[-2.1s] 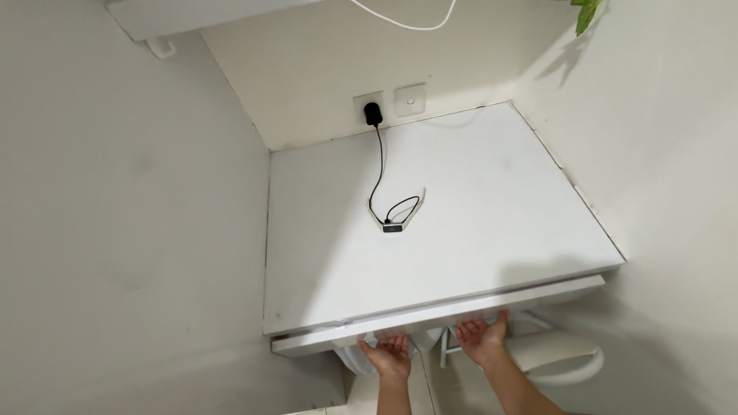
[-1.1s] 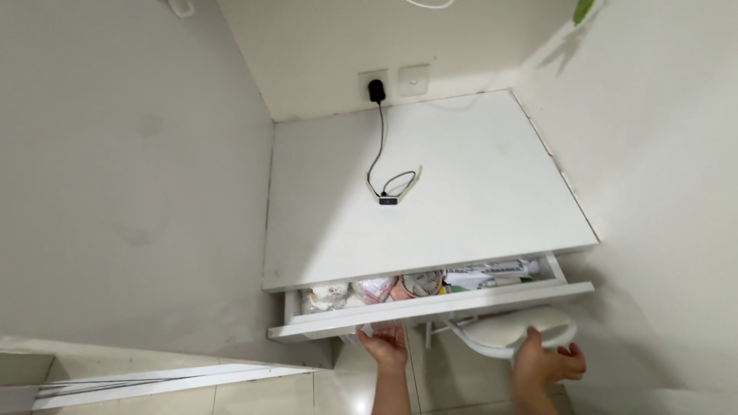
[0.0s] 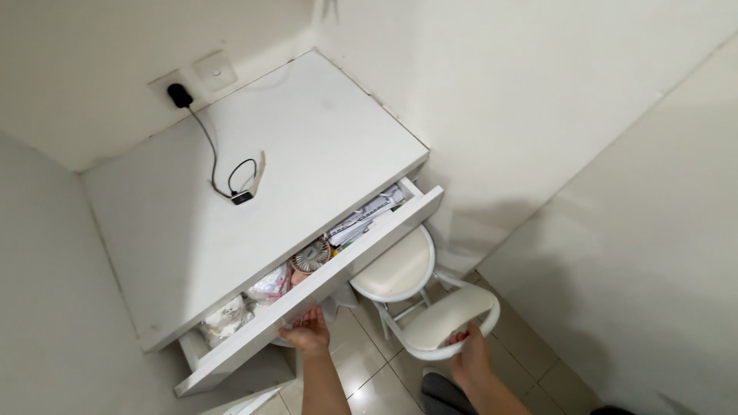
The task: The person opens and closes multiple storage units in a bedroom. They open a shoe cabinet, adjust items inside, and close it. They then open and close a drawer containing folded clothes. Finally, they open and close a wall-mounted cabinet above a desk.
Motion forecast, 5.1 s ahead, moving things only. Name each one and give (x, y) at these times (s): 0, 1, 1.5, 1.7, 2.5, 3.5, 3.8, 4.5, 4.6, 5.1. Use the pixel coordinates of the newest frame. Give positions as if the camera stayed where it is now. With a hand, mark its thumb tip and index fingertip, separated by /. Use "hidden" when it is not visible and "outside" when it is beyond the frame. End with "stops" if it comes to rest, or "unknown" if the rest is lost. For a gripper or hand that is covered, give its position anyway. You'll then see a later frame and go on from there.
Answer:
white desk drawer: (317, 277) (335, 272) (345, 285) (347, 283) (339, 288) stops
white folding chair: (421, 294) (433, 318) stops
pink handheld fan: (309, 257) (309, 257) (309, 257) (309, 257) (309, 257) (309, 257) (309, 257) (309, 257) (309, 257) (337, 293)
white USB cable: hidden hidden (355, 255) (355, 255) (355, 255) (363, 275) (371, 270) (383, 262) (384, 263) (377, 274)
bag of white face masks: (225, 319) (225, 319) (225, 319) (225, 319) (244, 347) (249, 360) stops
left hand: (275, 329)/(296, 306) (287, 340)/(308, 316) (302, 368)/(320, 342) (308, 371)/(326, 345) (314, 321)/(276, 294) (365, 278)/(352, 263) (373, 279)/(369, 270) (371, 279)/(376, 279) (372, 278)/(376, 277) (355, 273)/(322, 267)
right hand: (471, 323)/(466, 331) (379, 245)/(393, 259) (392, 274)/(385, 281) (398, 277)/(392, 282) (370, 260)/(367, 218) (387, 276)/(383, 267) (392, 261)/(389, 257) (411, 253)/(407, 255) (409, 256)/(406, 257) (395, 273)/(398, 263)

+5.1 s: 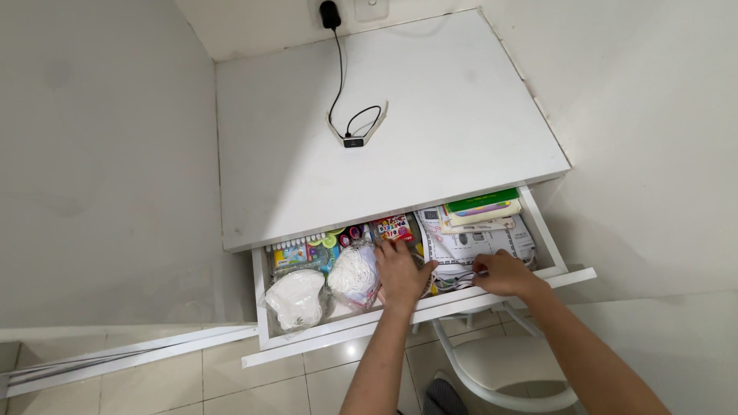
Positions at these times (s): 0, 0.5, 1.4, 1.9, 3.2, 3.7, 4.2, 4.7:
pink handheld fan: (406, 277) (410, 277) (417, 264) (425, 174) (455, 127) stops
white USB cable: (459, 278) (463, 279) (472, 241) (521, 138) (487, 124) (488, 68) stops
left hand: (434, 266)/(402, 245) (435, 289)/(399, 252) (419, 263)/(409, 250) (413, 165)/(406, 170) (451, 120)/(428, 131) (468, 207)/(459, 217) (473, 283)/(453, 268) (465, 277)/(458, 271)
right hand: (472, 283)/(477, 273) (460, 293)/(471, 277) (477, 256)/(479, 248) (523, 140)/(517, 147) (482, 119)/(490, 116) (504, 203)/(510, 200) (471, 283)/(490, 276) (469, 284)/(481, 264)

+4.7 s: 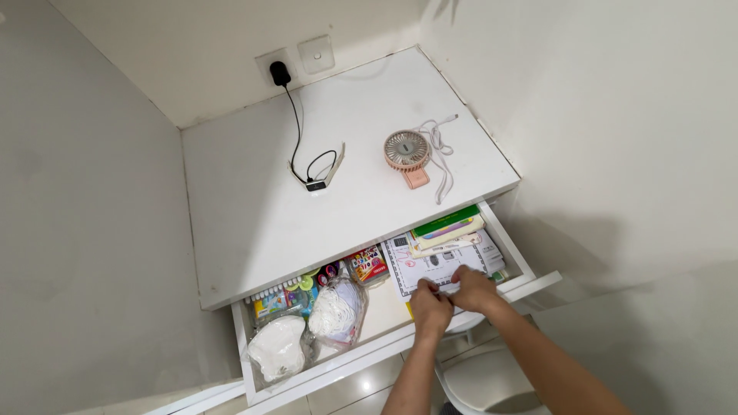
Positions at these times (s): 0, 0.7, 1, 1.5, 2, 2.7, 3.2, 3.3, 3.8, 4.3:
white desk drawer: (386, 304) (386, 304) (386, 304) (386, 304) (386, 304) (391, 300) (385, 285) (381, 279) (377, 258) (376, 256)
white charger plug: (449, 289) (445, 215) (460, 155) stops
left hand: (441, 296)/(434, 291) (455, 234)/(451, 221) (462, 204)/(454, 164) (461, 191)/(455, 159) (425, 244)/(417, 218) (401, 354)/(385, 337) (384, 314)/(370, 300) (379, 303)/(356, 279) (368, 273)/(353, 239) (347, 280)/(332, 264)
right hand: (447, 302)/(457, 280) (452, 231)/(452, 226) (461, 166)/(468, 167) (462, 157)/(473, 162) (449, 226)/(462, 207) (437, 338)/(429, 319) (417, 301)/(413, 285) (411, 291)/(410, 269) (399, 257)/(386, 233) (393, 269)/(391, 248)

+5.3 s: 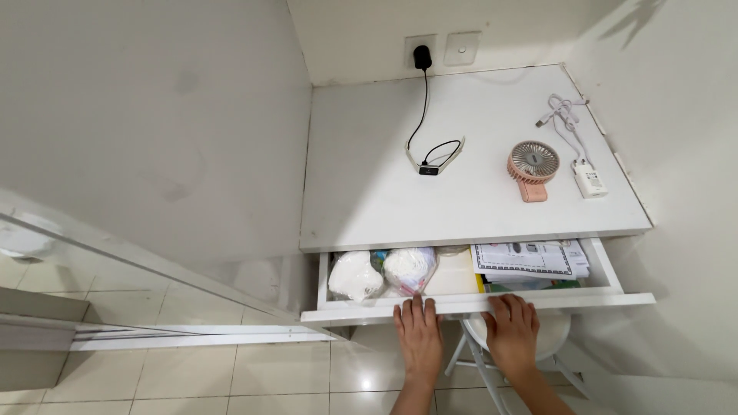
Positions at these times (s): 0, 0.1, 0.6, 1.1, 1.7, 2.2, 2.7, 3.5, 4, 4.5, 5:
white desk drawer: (470, 284) (471, 285) (474, 291) (474, 291) (475, 286) (474, 273) (476, 259) (479, 247) (483, 242) (526, 277) (526, 277)
bag of white face masks: (355, 277) (355, 277) (350, 279) (346, 275) (371, 262) (371, 262) (371, 262) hidden hidden hidden hidden
left hand: (439, 317)/(428, 299) (442, 321)/(429, 303) (370, 304)/(365, 300) (363, 292)/(361, 291) (447, 326)/(455, 309) (443, 305)/(453, 290) (439, 277)/(444, 265) (460, 290)/(440, 253) (454, 282)/(438, 248) (468, 298)/(448, 263) (509, 349)/(481, 305)
right hand: (486, 314)/(493, 298) (485, 319)/(493, 301) (385, 300)/(376, 285) (375, 291)/(376, 289) (516, 321)/(517, 306) (512, 298)/(510, 289) (506, 265)/(502, 261) (485, 283)/(497, 249) (484, 274)/(493, 246) (491, 289)/(506, 248) (529, 329)/(544, 282)

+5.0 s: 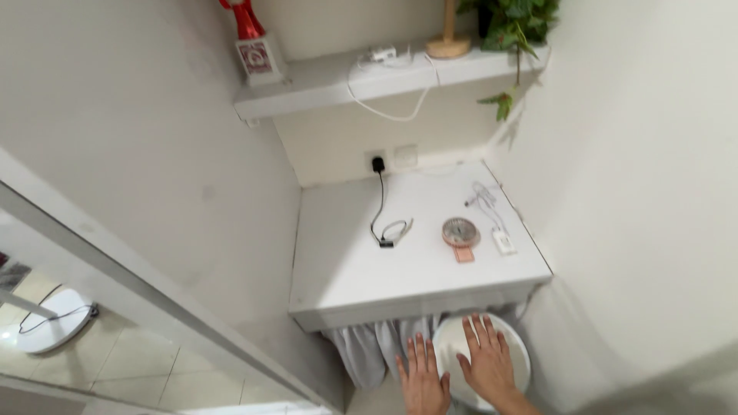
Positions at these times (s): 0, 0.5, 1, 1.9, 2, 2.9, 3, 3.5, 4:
left hand: (448, 376)/(425, 341) (486, 383)/(463, 340) (522, 388)/(523, 341) outside outside (405, 313)/(397, 272) (401, 299)/(390, 259) (401, 145)/(390, 125) outside
right hand: (461, 357)/(466, 317) (494, 379)/(504, 333) (540, 400)/(578, 365) outside outside (420, 316)/(443, 280) (413, 300)/(433, 263) (419, 157)/(429, 118) outside

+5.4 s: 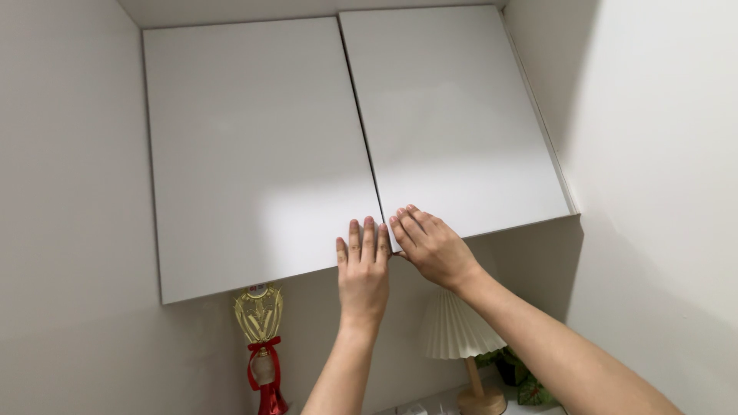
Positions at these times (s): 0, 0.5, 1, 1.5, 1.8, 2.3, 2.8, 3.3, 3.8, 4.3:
white cabinet door: (454, 121) (466, 123) (590, 101) (650, 70) (649, 70) (647, 61) (634, 60) (635, 60) (698, 86) (698, 86)
left hand: (378, 253)/(380, 224) (382, 250)/(379, 224) (370, 254)/(380, 224) (388, 255)/(378, 229) (390, 252)/(378, 228) (635, 203)/(636, 158) outside outside (550, 192)/(546, 155) (391, 259)/(386, 220)
right hand: (396, 250)/(395, 217) (424, 226)/(409, 221) (655, 165)/(671, 151) outside outside outside outside outside (567, 184)/(571, 139) (395, 234)/(400, 216)

